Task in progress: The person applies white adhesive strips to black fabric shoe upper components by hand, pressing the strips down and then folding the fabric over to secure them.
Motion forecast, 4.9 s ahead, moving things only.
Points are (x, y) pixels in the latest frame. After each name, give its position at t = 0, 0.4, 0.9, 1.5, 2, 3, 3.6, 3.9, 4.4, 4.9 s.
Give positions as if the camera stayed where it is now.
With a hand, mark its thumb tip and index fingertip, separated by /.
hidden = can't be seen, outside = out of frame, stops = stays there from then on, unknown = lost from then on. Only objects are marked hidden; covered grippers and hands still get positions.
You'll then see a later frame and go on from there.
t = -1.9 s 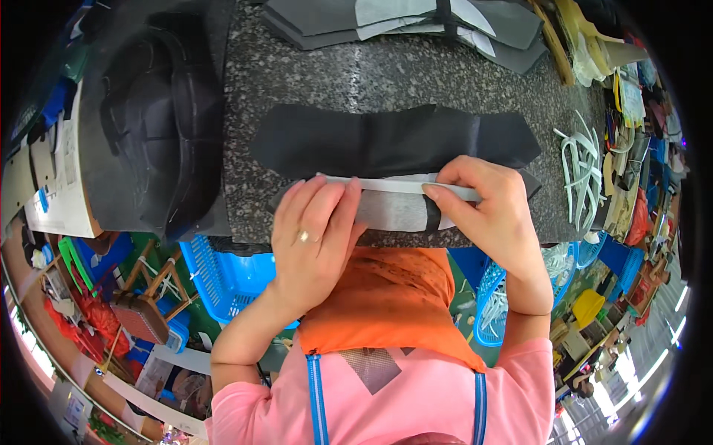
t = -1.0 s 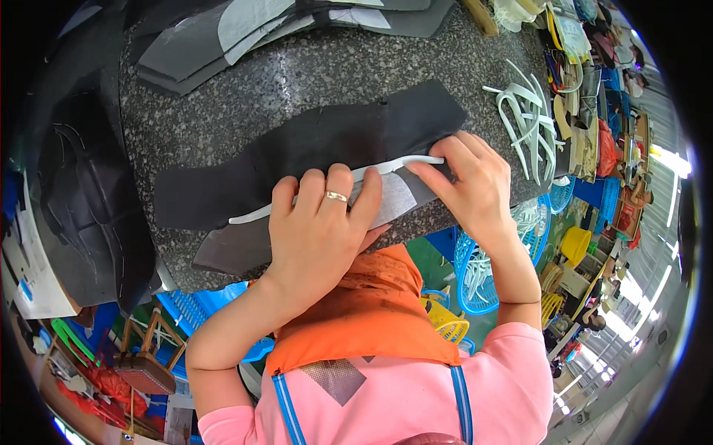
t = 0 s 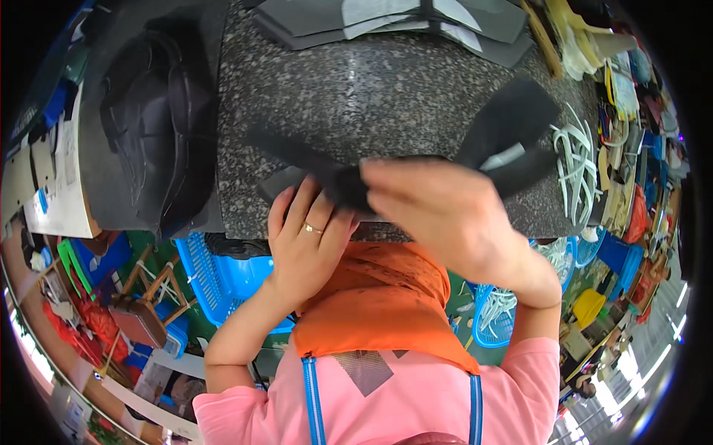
black fabric shoe upper: (390, 187) (378, 195) (404, 193) (407, 186) (415, 169) (400, 175) (402, 171) (424, 132) (153, 111) (222, 87)
white adhesive strip: (501, 158) (497, 162) (472, 176) hidden hidden hidden hidden hidden hidden hidden
left hand: (343, 220)/(344, 199) (307, 202)/(325, 169) (396, 208)/(398, 168) (415, 221)/(434, 201) (439, 193)/(456, 176) (385, 223)/(403, 193) (385, 212)/(407, 188) (412, 227)/(361, 127) (149, 112)/(125, 85) (431, 79)/(440, 27)
right hand: (401, 214)/(392, 184) (406, 239)/(399, 219) (444, 245)/(443, 205) (483, 192)/(489, 165) (513, 155)/(528, 136) (433, 204)/(430, 196) (437, 208)/(435, 198) (473, 200)/(459, 187) (513, 142)/(519, 125) (540, 170)/(543, 177)

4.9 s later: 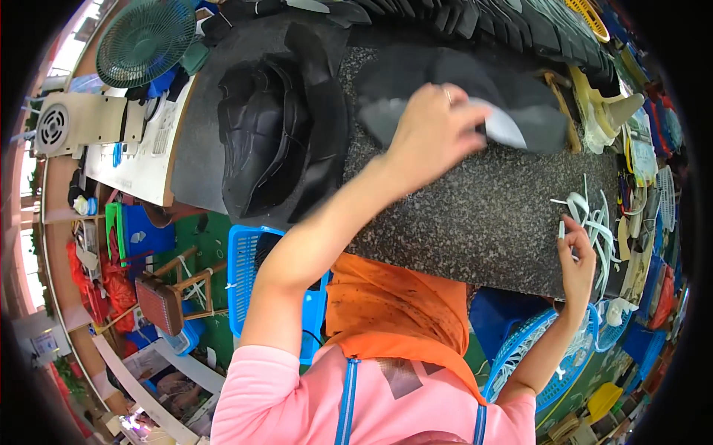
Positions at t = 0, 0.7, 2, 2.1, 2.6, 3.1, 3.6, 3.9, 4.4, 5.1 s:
black fabric shoe upper: (462, 102) (466, 135) (466, 135) (466, 135) (467, 133) (433, 199) (415, 229) (410, 229) (410, 229) (411, 237)
stack of black shoe uppers: (273, 133) (252, 134) (295, 257) (298, 253) (285, 252) stops
white adhesive strip: (563, 228) (572, 214) (559, 200) (582, 217) (547, 210) (458, 241) (497, 256) (399, 268) (397, 240) (421, 245)
left hand: (474, 153)/(483, 112) (262, 138)/(221, 112) (290, 241)/(266, 264) (278, 236)/(255, 256) (447, 181)/(475, 149) (415, 256)/(440, 207) (403, 272)/(425, 242) (380, 276)/(380, 265) (342, 234)/(340, 211) (415, 284)/(438, 252)
right hand: (562, 238)/(564, 245) (564, 234)/(563, 238) (557, 224)/(556, 221) (568, 230)/(570, 219) (548, 225)/(530, 228) (466, 253)/(468, 248) (492, 273)/(495, 266) (415, 273)/(429, 269) (426, 252)/(443, 255) (484, 256)/(489, 259)

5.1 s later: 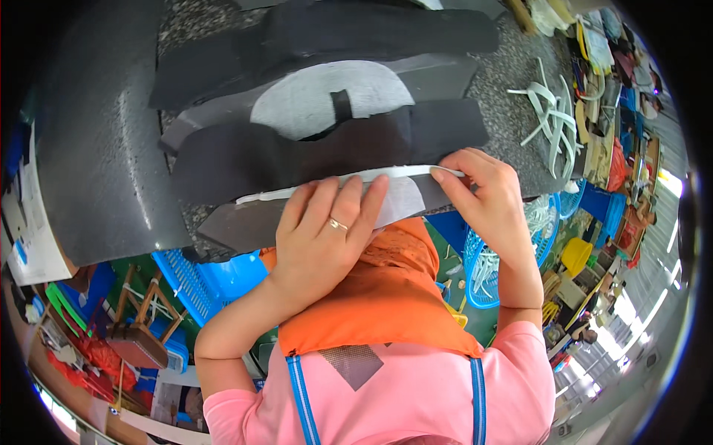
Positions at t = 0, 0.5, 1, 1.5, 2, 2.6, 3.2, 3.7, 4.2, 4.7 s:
black fabric shoe upper: (334, 176) (333, 176) (338, 212) (336, 208) (367, 203) (382, 191) (366, 192) (370, 192) (371, 193) (380, 199)
white adhesive strip: (351, 179) (343, 180) (396, 169) (449, 159) (441, 159) hidden hidden hidden hidden hidden
left hand: (360, 225)/(377, 184) (358, 223)/(353, 217) (289, 231)/(292, 218) (255, 244)/(269, 216) (386, 222)/(373, 162) (377, 177)/(390, 157) (382, 215)/(399, 189) (375, 221)/(393, 194) (385, 217)/(398, 199) (356, 241)/(358, 196)
right hand: (438, 173)/(444, 174) (408, 156)/(424, 107) (343, 251)/(320, 233) (339, 252)/(330, 234) (435, 232)/(439, 180) (454, 146)/(459, 138) (459, 141)/(467, 113) (471, 184)/(448, 158) (452, 193)/(451, 157) (422, 210)/(420, 171)

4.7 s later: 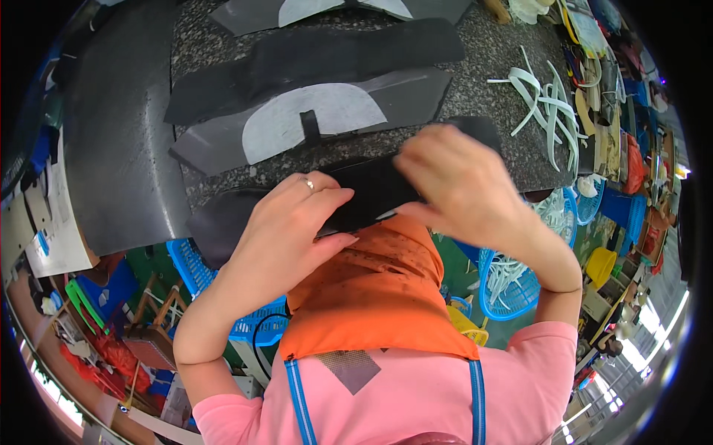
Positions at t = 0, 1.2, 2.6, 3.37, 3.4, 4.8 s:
black fabric shoe upper: (356, 191) (352, 188) (128, 153) stops
white adhesive strip: hidden hidden (524, 82) (460, 140) (455, 140) (332, 162)
left hand: (344, 237)/(343, 194) (327, 238)/(346, 212) (283, 145)/(278, 86) (447, 98)/(455, 85) (443, 100)/(452, 88) (254, 181)/(246, 177)
right hand: (412, 208)/(404, 169) (378, 217)/(379, 208) (529, 78)/(538, 70) (501, 113)/(501, 103) (500, 114)/(501, 103) (356, 181)/(371, 174)

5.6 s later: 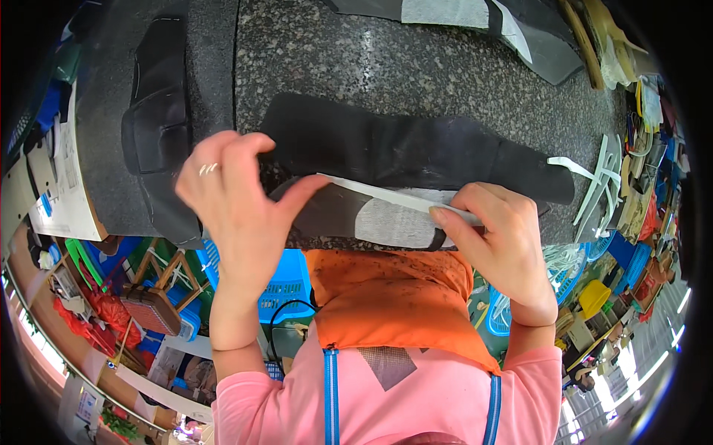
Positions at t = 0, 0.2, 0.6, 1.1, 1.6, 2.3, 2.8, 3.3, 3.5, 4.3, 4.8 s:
black fabric shoe upper: (410, 184) (406, 183) (406, 183) (407, 183) (416, 188) (406, 213) (408, 218) (419, 210) (413, 208) (421, 193) (410, 193)
white adhesive strip: (396, 197) (400, 194) (411, 191) (427, 190) (420, 194) (478, 198) (520, 202) (495, 178) hidden hidden hidden
left hand: (306, 184)/(291, 158) (356, 239)/(361, 187) (416, 245)/(435, 212) (426, 240)/(458, 198) (416, 237)/(419, 224) (328, 234)/(329, 209) (328, 257)/(304, 202) (418, 231)/(442, 205) (424, 227)/(448, 205) (437, 225)/(457, 202) (407, 231)/(413, 207)
right hand: (436, 215)/(459, 218) (442, 206)/(464, 208) (486, 215)/(493, 213) (498, 199)/(513, 197) (513, 178)/(549, 160) (403, 255)/(384, 235) (399, 259)/(395, 239) (484, 229)/(474, 196) (492, 228)/(490, 197) (513, 198)/(527, 173) (445, 226)/(448, 213)

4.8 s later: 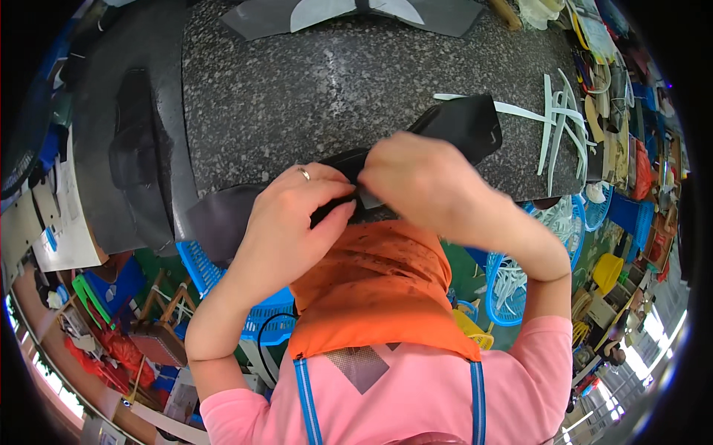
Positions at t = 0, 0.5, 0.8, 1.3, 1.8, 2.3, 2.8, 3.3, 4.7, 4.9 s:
black fabric shoe upper: (351, 180) (355, 184) (358, 180) (238, 186) (139, 151) stops
black fabric shoe upper: (356, 11) (356, 11) (356, 11) (356, 11) outside (351, 161) (351, 161) (351, 161) (349, 178) (346, 184)
white adhesive strip: (507, 108) (507, 108) (507, 108) (507, 108) (434, 125) (415, 214) (387, 178) (422, 291) (334, 173) (335, 178)
left hand: (342, 209)/(343, 185) (336, 226)/(355, 201) (314, 236)/(335, 200) (247, 242)/(175, 163) (342, 33)/outside (364, 222)/(364, 212) (266, 187)/(272, 185) (381, 298)/(382, 282) (314, 224)/(311, 182) (344, 238)/(364, 209)
right hand: (381, 198)/(380, 185) (388, 208)/(383, 204) (384, 219)/(373, 204) (368, 216)/(363, 193) (436, 128)/(443, 121) (405, 223)/(410, 197) (474, 169)/(493, 173) (408, 298)/(398, 207) (380, 182)/(401, 186) (395, 203)/(405, 194)

